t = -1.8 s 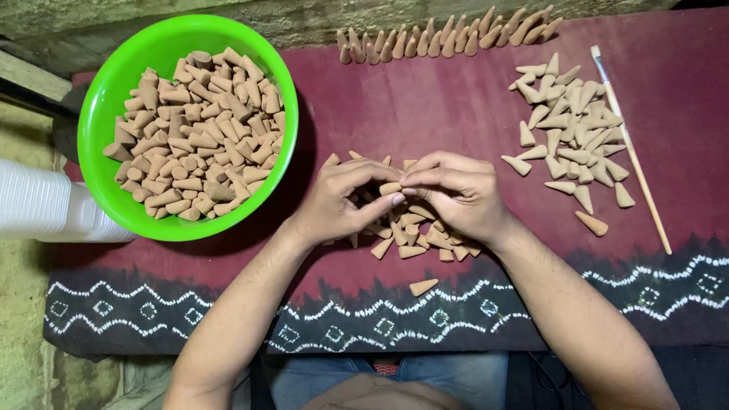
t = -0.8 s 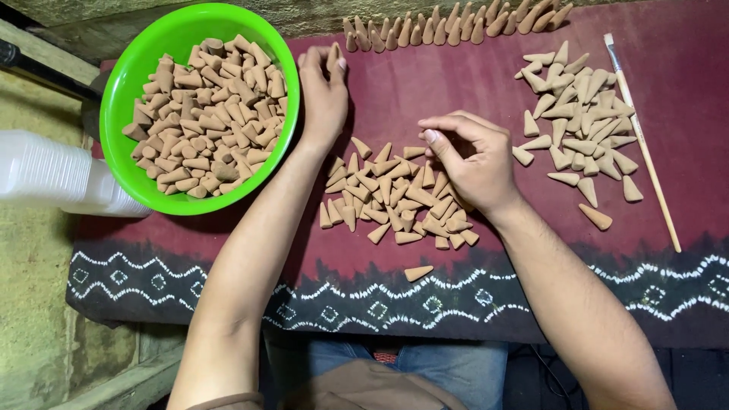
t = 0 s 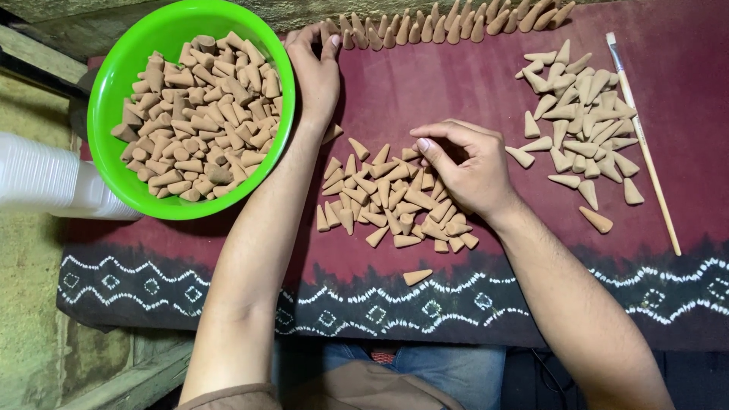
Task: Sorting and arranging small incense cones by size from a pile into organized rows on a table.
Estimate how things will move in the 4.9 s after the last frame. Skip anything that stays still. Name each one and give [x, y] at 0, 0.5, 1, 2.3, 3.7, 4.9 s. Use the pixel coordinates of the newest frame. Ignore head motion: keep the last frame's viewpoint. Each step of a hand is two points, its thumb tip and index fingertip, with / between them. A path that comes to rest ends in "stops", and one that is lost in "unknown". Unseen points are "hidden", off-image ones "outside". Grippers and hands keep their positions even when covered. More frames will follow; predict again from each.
brown incense cone: hidden hidden hidden [411, 146] hidden [395, 161]
left hand: [334, 37]/[332, 25] [335, 43]/[332, 37] [341, 55]/[329, 43] [377, 161]/[382, 141] [377, 171]/[379, 159] [384, 165]/[381, 144]
right hand: [418, 141]/[412, 133] [418, 140]/[413, 130] [418, 141]/[413, 131] [410, 151]/[414, 136] [407, 181]/[416, 159] [394, 175]/[396, 147]

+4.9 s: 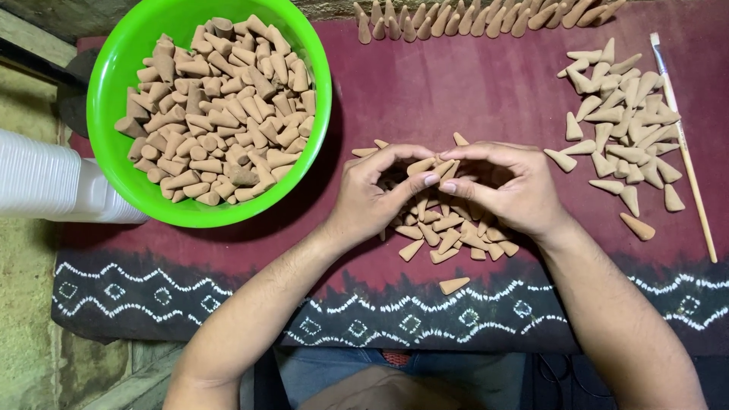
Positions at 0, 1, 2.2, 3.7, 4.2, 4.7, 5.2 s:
brown incense cone: [443, 167] [477, 117] hidden hidden hidden hidden hidden
brown incense cone: [450, 172] [474, 132] hidden hidden hidden hidden hidden
brown incense cone: [420, 166] [402, 155] stops
left hand: [435, 173]/[434, 151] [413, 159]/[408, 148] [406, 153]/[408, 146] [407, 155]/[408, 149] stops
right hand: [441, 183]/[445, 152] [488, 128]/[497, 112] [347, 8]/[341, 13] [355, 25]/[356, 13] [346, 28]/[354, 11] [344, 24]/[353, 10] [351, 2]/[356, 1]

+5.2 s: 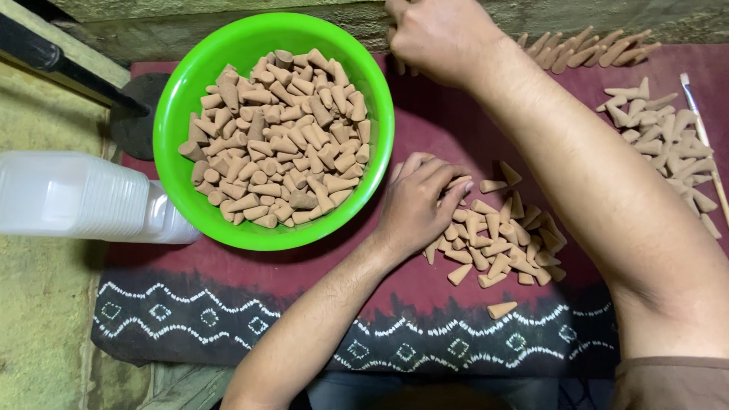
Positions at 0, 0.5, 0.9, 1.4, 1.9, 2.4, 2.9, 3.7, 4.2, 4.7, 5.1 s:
brown incense cone: hidden hidden [500, 195] [521, 172] [509, 184] [508, 184] [512, 186] [513, 175] [516, 177] [509, 173] [510, 173]
brown incense cone: hidden hidden [452, 178] [452, 178] [448, 173] [456, 177] [487, 192] hidden hidden hidden hidden
left hand: [468, 185]/[463, 180] [461, 174]/[463, 167] [444, 159]/[456, 148] [431, 153]/[444, 146] [437, 179]/[443, 163] [445, 175]/[447, 170] [470, 189]/[472, 182] [458, 183]/[478, 177] [455, 194]/[466, 189] [460, 194]/[470, 180] [482, 232]/[494, 227]
right hand: [408, 39]/[413, 38] [502, 160]/[498, 151] [505, 196]/[499, 187] [520, 176]/[522, 164] [518, 182]/[516, 177] [515, 183]/[512, 178] [512, 187]/[513, 173] [515, 187]/[516, 177] [518, 172]/[521, 162] [516, 177]/[520, 171] [519, 175]/[520, 168]

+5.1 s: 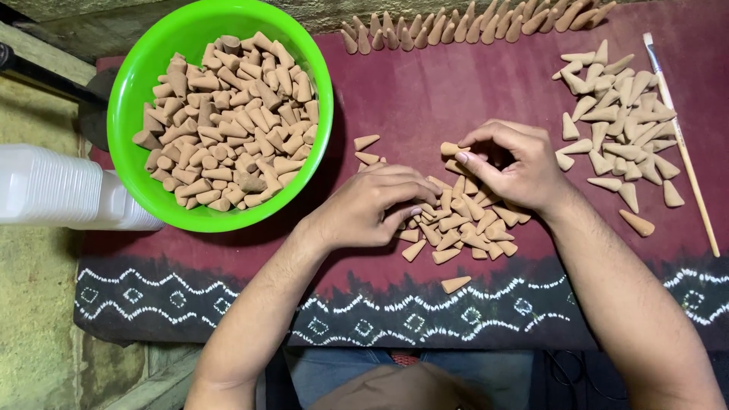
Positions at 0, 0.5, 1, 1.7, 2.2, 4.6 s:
brown incense cone: [452, 149] [447, 199] [445, 190] [442, 178] [444, 168] hidden
brown incense cone: hidden [420, 175] [420, 171] [423, 166] [404, 148] [410, 154]
brown incense cone: hidden [427, 182] [426, 177] [431, 171] [413, 153] hidden
left hand: [421, 209]/[432, 204] [417, 185]/[424, 170] [418, 179]/[429, 161] [423, 180]/[427, 155] [406, 161]/[407, 142] [411, 163]/[414, 145]
right hand: [461, 150]/[460, 144] [455, 198]/[451, 192] [449, 209]/[442, 207] [455, 178]/[453, 169] [458, 170]/[453, 160] [352, 25]/[356, 26]

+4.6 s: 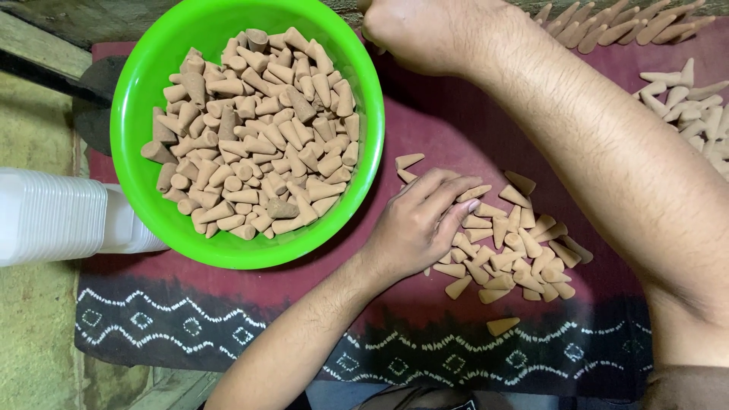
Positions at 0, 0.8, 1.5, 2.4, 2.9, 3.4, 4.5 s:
brown incense cone: [473, 192] [462, 179] [458, 173] [450, 163] [482, 135] [530, 53] [532, 63]
brown incense cone: hidden [474, 183] [522, 114] [512, 60] stops
left hand: [472, 203]/[478, 183] [462, 190]/[464, 165] [460, 180]/[465, 158] [442, 172]/[444, 148] [447, 176]/[442, 144] [437, 170]/[437, 147] [448, 181]/[452, 163]
right hand: [401, 25]/[404, 26] [504, 161]/[499, 146] [543, 103]/[538, 100] [498, 104]/[495, 106] [490, 132]/[487, 132] [540, 43]/[542, 40] [516, 210]/[515, 194]

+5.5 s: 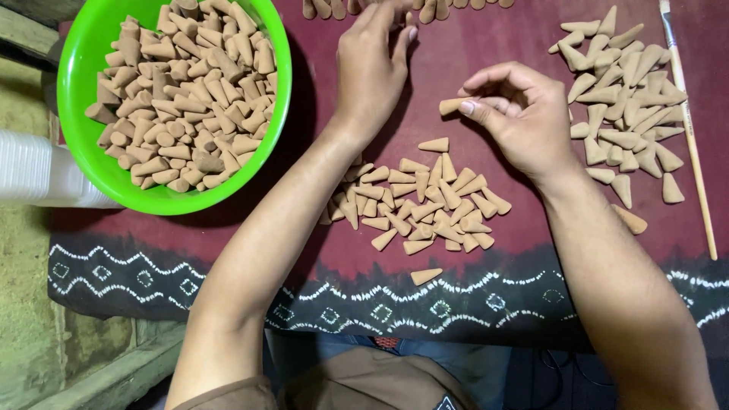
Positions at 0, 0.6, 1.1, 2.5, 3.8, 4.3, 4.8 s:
brown incense cone: [453, 106] [447, 111] [438, 86] [432, 121] [380, 15] stops
left hand: [409, 29]/[414, 13] [404, 22]/[396, 20] [442, 97]/[443, 85] [437, 138]/[440, 116] [385, 28]/[373, 25] [425, 165]/[426, 157] [425, 171]/[420, 170]
right hand: [458, 104]/[468, 87] [454, 110]/[462, 84] [461, 101]/[478, 73] [451, 124]/[451, 108] [445, 140]/[435, 121] [451, 166]/[436, 151] [452, 182]/[438, 164]

